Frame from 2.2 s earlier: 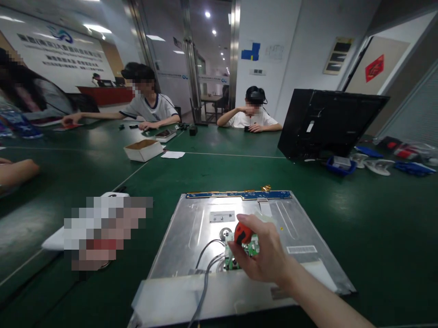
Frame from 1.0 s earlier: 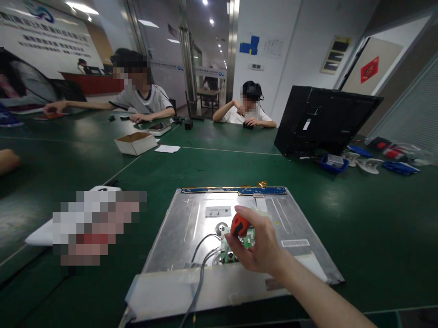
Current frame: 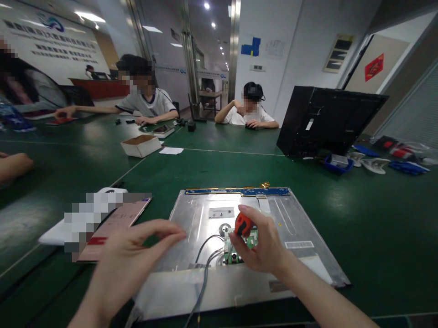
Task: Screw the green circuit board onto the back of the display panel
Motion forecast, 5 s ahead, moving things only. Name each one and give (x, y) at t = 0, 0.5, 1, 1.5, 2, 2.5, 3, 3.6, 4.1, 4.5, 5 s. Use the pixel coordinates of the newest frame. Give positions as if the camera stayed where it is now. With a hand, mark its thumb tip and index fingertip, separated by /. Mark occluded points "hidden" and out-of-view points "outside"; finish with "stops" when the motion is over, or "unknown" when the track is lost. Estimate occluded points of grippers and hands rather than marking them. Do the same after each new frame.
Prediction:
left hand: (182, 235)/(179, 236) (222, 262)/(229, 266) (223, 261)/(230, 265) (224, 264)/(232, 264) (223, 263)/(231, 265) stops

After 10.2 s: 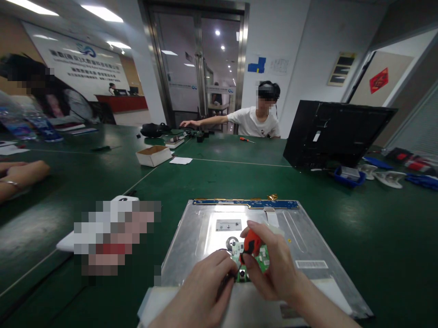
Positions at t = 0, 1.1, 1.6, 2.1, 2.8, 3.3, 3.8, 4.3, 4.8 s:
right hand: (251, 256)/(247, 226) (251, 254)/(248, 225) (247, 254)/(246, 227) (250, 254)/(248, 226) (248, 255)/(246, 234) (249, 256)/(252, 230) (254, 252)/(246, 227) (251, 256)/(257, 233) (255, 250)/(249, 227)

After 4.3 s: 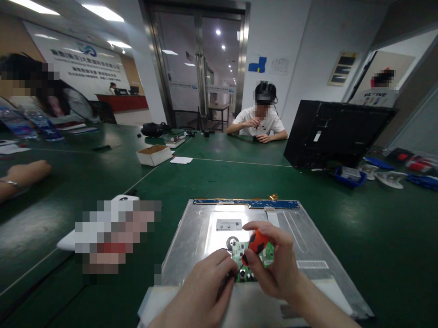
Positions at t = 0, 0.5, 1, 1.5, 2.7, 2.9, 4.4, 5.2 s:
red and black screwdriver: (255, 246) (245, 244) (256, 246) (246, 244) (254, 246) (246, 243) (252, 243) (248, 243)
right hand: (251, 256)/(258, 232) (256, 250)/(249, 227) (251, 253)/(260, 232) (253, 251)/(250, 226) (250, 250)/(256, 231) (255, 248)/(248, 228) (250, 250)/(255, 228) (251, 249)/(247, 228)

